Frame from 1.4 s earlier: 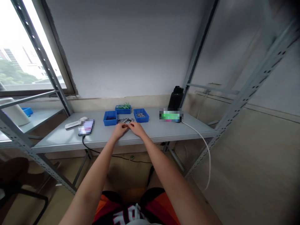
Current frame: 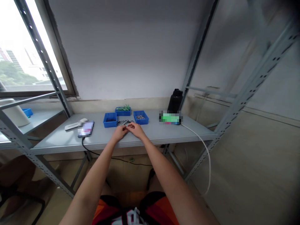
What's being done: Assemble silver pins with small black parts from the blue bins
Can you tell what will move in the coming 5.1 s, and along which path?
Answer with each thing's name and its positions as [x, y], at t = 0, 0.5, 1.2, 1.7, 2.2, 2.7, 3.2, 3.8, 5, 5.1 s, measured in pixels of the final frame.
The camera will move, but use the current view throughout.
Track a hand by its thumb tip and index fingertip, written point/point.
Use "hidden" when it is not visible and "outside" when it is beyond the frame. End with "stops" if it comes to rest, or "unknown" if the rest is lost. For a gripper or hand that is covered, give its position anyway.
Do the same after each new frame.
silver pin: [127, 127] [129, 126] [129, 126] [129, 126] [129, 126] [129, 126] [129, 126] [137, 121] hidden hidden
left hand: [128, 130]/[128, 131] [127, 128]/[127, 128] [129, 128]/[130, 127] [126, 126]/[127, 126] [128, 129]/[129, 129] [128, 127]/[129, 127] [126, 125]/[126, 125] [124, 123]/[124, 123] [118, 126]/[119, 126] [118, 126]/[118, 127]
right hand: [127, 128]/[127, 127] [129, 127]/[128, 128] [128, 129]/[125, 129] [129, 126]/[128, 127] [129, 127]/[128, 127] [128, 129]/[126, 129] [129, 127]/[128, 128] [135, 122]/[135, 119] [132, 125]/[131, 125] [132, 125]/[131, 125]

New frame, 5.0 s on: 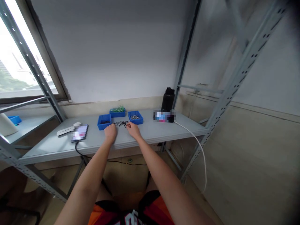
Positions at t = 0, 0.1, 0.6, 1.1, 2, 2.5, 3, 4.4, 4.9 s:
left hand: [113, 127]/[114, 128] [113, 128]/[113, 129] [117, 127]/[117, 128] [121, 128]/[122, 129] stops

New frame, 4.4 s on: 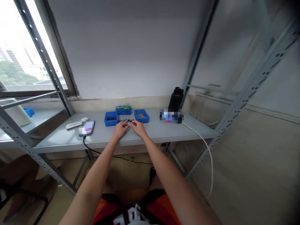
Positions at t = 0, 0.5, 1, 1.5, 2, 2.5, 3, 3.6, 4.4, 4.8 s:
left hand: [129, 126]/[129, 126] [129, 125]/[129, 125] [127, 125]/[129, 125] [126, 124]/[127, 124] [126, 123]/[127, 123] [128, 126]/[130, 127] [124, 123]/[126, 123] [124, 122]/[125, 122] [127, 125]/[129, 125] [124, 122]/[126, 122]

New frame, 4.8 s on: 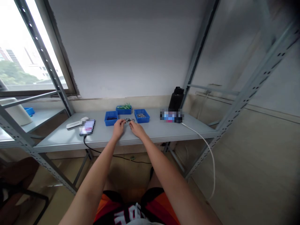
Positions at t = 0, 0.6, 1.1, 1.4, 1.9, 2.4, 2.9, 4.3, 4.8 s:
silver pin: [130, 124] [128, 125] [135, 116] hidden hidden hidden hidden hidden hidden
left hand: [124, 122]/[126, 122] [124, 122]/[126, 122] [123, 122]/[125, 121] [123, 123]/[124, 121] [123, 124]/[126, 122] [127, 125]/[129, 125] [127, 125]/[128, 125] [128, 124]/[128, 124] [129, 127]/[131, 127]
right hand: [130, 125]/[129, 125] [131, 126]/[127, 127] [135, 122]/[134, 116] [130, 127]/[129, 126] [130, 127]/[129, 126] [131, 125]/[127, 125] [130, 124]/[129, 125] [129, 126]/[128, 127] [131, 123]/[129, 124]

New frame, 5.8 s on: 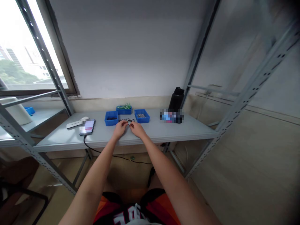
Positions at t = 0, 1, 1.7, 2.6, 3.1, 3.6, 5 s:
small black part: [127, 124] [127, 124] [127, 124] [112, 110] hidden hidden hidden
left hand: [127, 124]/[128, 124] [128, 123]/[129, 123] [128, 124]/[129, 124] [112, 112]/[111, 113] [125, 123]/[124, 124] [125, 125]/[126, 125] [127, 124]/[128, 125]
right hand: [130, 126]/[129, 126] [129, 126]/[128, 126] [131, 123]/[130, 124] [133, 124]/[131, 121] [134, 124]/[132, 122] [134, 123]/[132, 121] [129, 126]/[128, 127]

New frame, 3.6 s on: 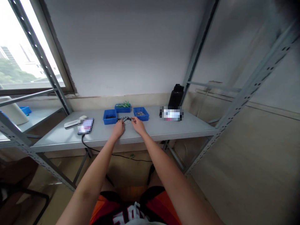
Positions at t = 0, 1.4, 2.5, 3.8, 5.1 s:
right hand: [132, 122]/[130, 119] [127, 125]/[126, 125] [129, 123]/[128, 124] [129, 123]/[127, 124] [130, 120]/[129, 120]

